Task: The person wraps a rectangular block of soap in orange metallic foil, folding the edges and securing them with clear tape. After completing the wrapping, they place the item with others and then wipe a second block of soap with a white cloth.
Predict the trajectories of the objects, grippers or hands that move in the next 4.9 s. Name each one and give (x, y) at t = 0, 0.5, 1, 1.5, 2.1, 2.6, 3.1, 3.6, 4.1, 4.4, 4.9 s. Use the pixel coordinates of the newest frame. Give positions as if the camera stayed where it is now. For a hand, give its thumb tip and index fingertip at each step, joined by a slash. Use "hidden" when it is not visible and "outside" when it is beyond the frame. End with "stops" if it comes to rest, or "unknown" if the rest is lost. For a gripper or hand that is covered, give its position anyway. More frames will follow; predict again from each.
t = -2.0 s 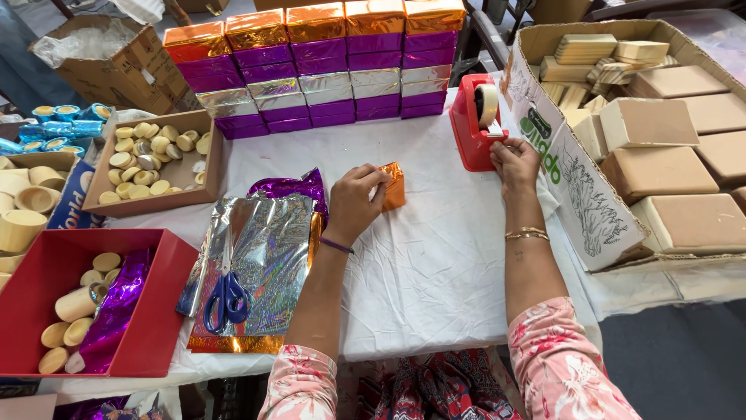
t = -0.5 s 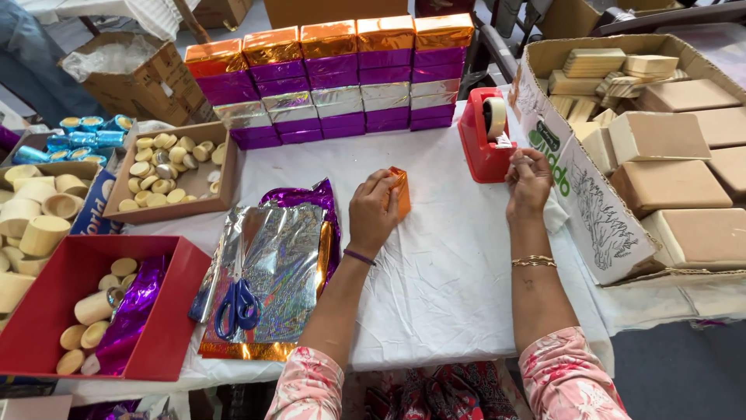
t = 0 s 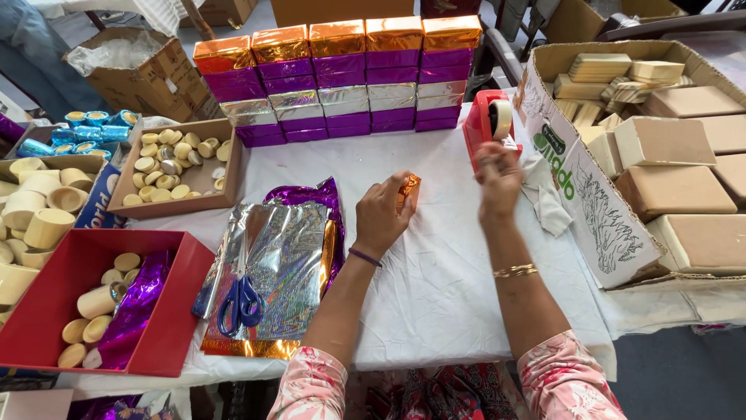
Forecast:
orange foil-wrapped soap block: (408, 191) (408, 191) (407, 191) (406, 193) (406, 193) (406, 192) (407, 191) (409, 196) (410, 213) (410, 218) (441, 128)
piece of clear tape: (477, 152) (433, 156) (429, 175) (425, 179) (423, 181) (417, 184) hidden hidden hidden hidden hidden
left hand: (409, 196)/(406, 172) (410, 197)/(404, 177) (412, 198)/(404, 178) (415, 196)/(404, 180) (417, 195)/(406, 181) (413, 198)/(408, 181) (412, 199)/(407, 184) (406, 207)/(402, 164) (407, 238)/(391, 180) (396, 239)/(395, 187) (408, 239)/(394, 180)
right hand: (482, 150)/(485, 147) (441, 155)/(435, 151) (422, 176)/(437, 167) (416, 179)/(436, 174) (415, 180)/(435, 179) (418, 184)/(433, 189) (415, 190)/(431, 201) (413, 215)/(413, 182) (427, 235)/(419, 185) (429, 236)/(421, 196) (449, 152)/(451, 112)

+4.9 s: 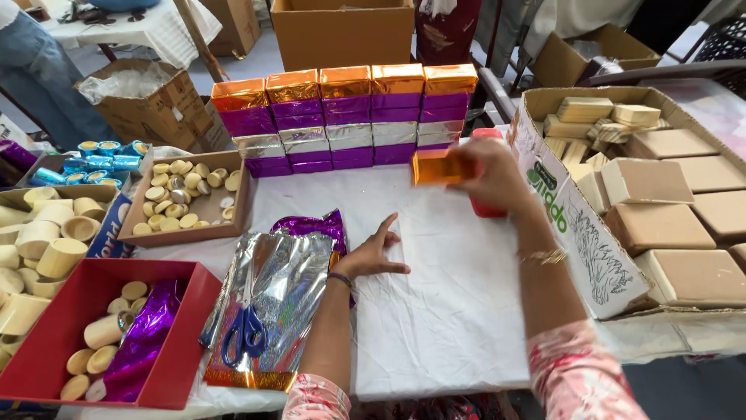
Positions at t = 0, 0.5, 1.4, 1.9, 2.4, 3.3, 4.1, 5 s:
orange foil-wrapped soap block: (441, 167) (459, 56) (450, 59) stops
cream unwrapped soap block: hidden hidden hidden hidden hidden hidden (483, 126) (433, 270)
white wiping cloth: (541, 229) (541, 229) (541, 229) (541, 229) (541, 229) (541, 229) (541, 229) (530, 210)
left hand: (409, 272)/(395, 213) (414, 270)/(408, 216) (416, 256)/(402, 209) (344, 206)/(330, 184) (436, 357)/(436, 327) (427, 357)/(435, 338) (434, 363)/(424, 327) (434, 295)/(433, 244)
right hand: (449, 190)/(451, 153) (471, 69)/(470, 41) (428, 120)/(433, 104) (401, 287)/(391, 256) (592, 143)/(593, 123) (604, 174)/(612, 175) (510, 121)/(493, 110) (536, 234)/(533, 228)

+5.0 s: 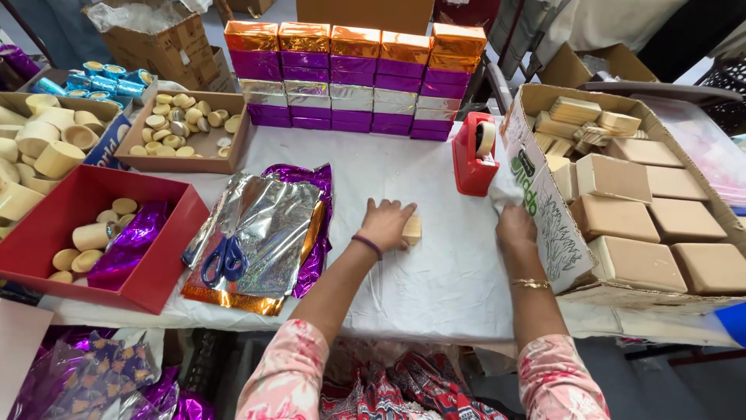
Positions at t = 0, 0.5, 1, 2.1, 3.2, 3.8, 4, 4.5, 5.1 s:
cream unwrapped soap block: (410, 228) (394, 186) (400, 202) (415, 191) (401, 174) (400, 174) (416, 181) (430, 185) (424, 176)
white wiping cloth: (507, 195) (447, 168) (406, 171) (420, 167) (410, 177) (411, 176) (426, 175) (438, 179) (432, 178)
left hand: (407, 249)/(415, 205) (390, 171)/(390, 165) (402, 179)/(403, 174) (411, 179)/(409, 173) (403, 168)/(396, 160) (402, 165)/(398, 157) (417, 171)/(413, 158) (428, 178)/(428, 166) (423, 172)/(420, 156)
right hand: (508, 217)/(507, 212) (439, 168)/(441, 164) (410, 180)/(412, 162) (423, 177)/(414, 169) (414, 183)/(407, 178) (414, 183)/(408, 177) (429, 176)/(415, 171) (442, 170)/(430, 162) (436, 172)/(421, 166)

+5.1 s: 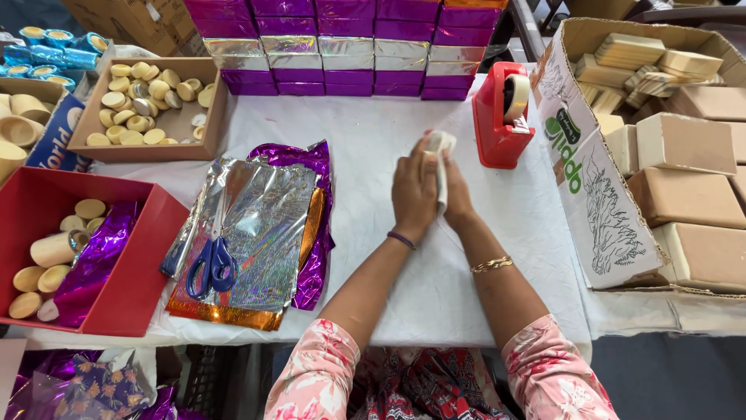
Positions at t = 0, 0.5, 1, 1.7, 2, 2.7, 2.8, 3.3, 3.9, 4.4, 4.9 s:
cream unwrapped soap block: (432, 161) (396, 152) (378, 154) (394, 161) (423, 166) (411, 162) (386, 156) (432, 183) (437, 173) (415, 158) (386, 157)
white wiping cloth: (442, 157) (413, 173) (396, 181) (406, 187) (441, 175) (424, 173) (406, 185) (448, 165) (448, 156) (419, 170) (403, 194)
left hand: (432, 158)/(427, 136) (383, 144)/(391, 130) (362, 144)/(370, 128) (375, 149)/(391, 138) (442, 164)/(416, 145) (409, 152)/(399, 139) (374, 148)/(375, 139) (419, 158)/(423, 152) (439, 165)/(442, 153) (407, 149)/(411, 147) (368, 140)/(375, 140)
right hand: (447, 152)/(428, 143) (415, 171)/(409, 157) (400, 180)/(402, 160) (405, 180)/(401, 166) (445, 164)/(419, 163) (426, 166)/(417, 163) (407, 176)/(397, 171) (449, 162)/(461, 142) (458, 146)/(439, 150) (421, 161)/(413, 156) (400, 172)/(395, 171)

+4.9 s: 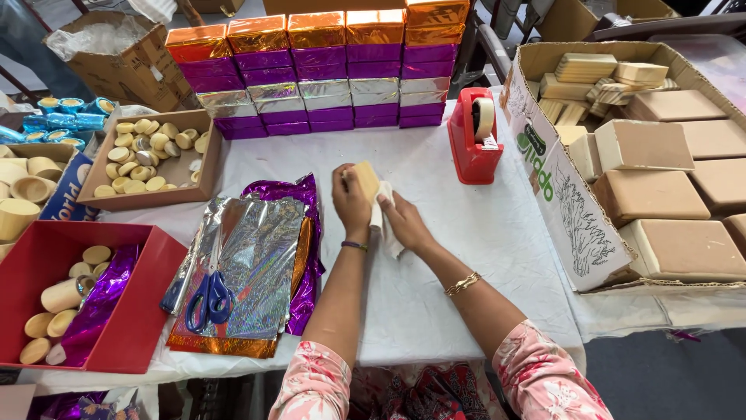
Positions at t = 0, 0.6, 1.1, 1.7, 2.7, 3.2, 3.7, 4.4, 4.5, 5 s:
cream unwrapped soap block: (367, 183) (373, 183) (369, 184) (367, 185) (397, 214) (383, 188) (366, 189) (369, 189) (362, 191) (388, 214)
white wiping cloth: (386, 216) (385, 219) (381, 221) (380, 223) (409, 207) (389, 219) (379, 233) (384, 225) (380, 229) (402, 209)
left hand: (348, 169)/(356, 169) (357, 167)/(365, 167) (352, 169)/(361, 168) (351, 169)/(360, 169) (396, 180)/(400, 183) (372, 173)/(380, 176) (349, 171)/(356, 173) (353, 172)/(360, 175) (344, 174)/(350, 175) (385, 177)/(390, 181)
right hand: (380, 195)/(378, 195) (384, 191)/(376, 206) (384, 193)/(374, 211) (382, 196)/(373, 214) (411, 175)/(394, 188) (390, 189)/(380, 207) (377, 201)/(373, 223) (385, 195)/(376, 215) (377, 201)/(373, 222) (404, 179)/(389, 198)

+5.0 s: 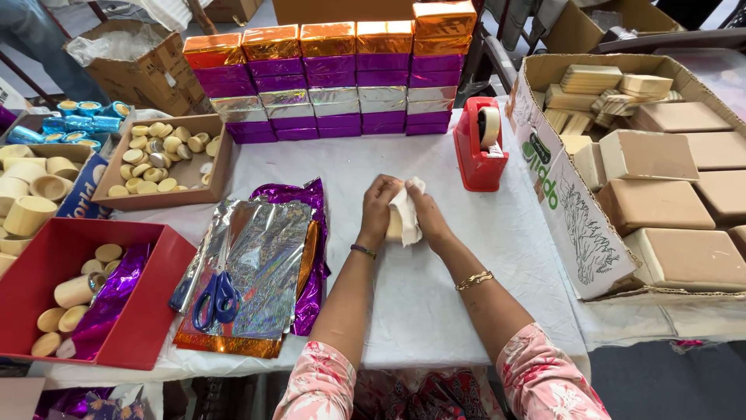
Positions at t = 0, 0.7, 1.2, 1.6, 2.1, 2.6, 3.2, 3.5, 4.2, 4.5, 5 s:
cream unwrapped soap block: (395, 217) (382, 194) (394, 214) (392, 215) (371, 195) (395, 173) (420, 188) (397, 183) (407, 193) (407, 198) (383, 179)
white wiping cloth: (408, 212) (393, 231) (405, 217) (406, 218) (386, 231) (433, 193) (439, 186) (405, 209) (419, 199) (420, 200) (398, 214)
left hand: (392, 181)/(397, 185) (370, 176)/(376, 178) (394, 182)/(399, 186) (393, 185)/(400, 188) (351, 177)/(359, 177) (373, 174)/(361, 169) (424, 209)/(423, 185) (387, 180)/(393, 171) (405, 186)/(397, 169) (406, 188)/(403, 171) (375, 174)/(373, 163)
right hand: (411, 184)/(396, 202) (397, 198)/(384, 213) (412, 185)/(394, 195) (404, 193)/(394, 202) (384, 205)/(377, 219) (448, 174)/(437, 178) (453, 172)/(439, 172) (405, 188)/(404, 183) (421, 180)/(409, 192) (419, 181)/(406, 190) (394, 193)/(388, 210)

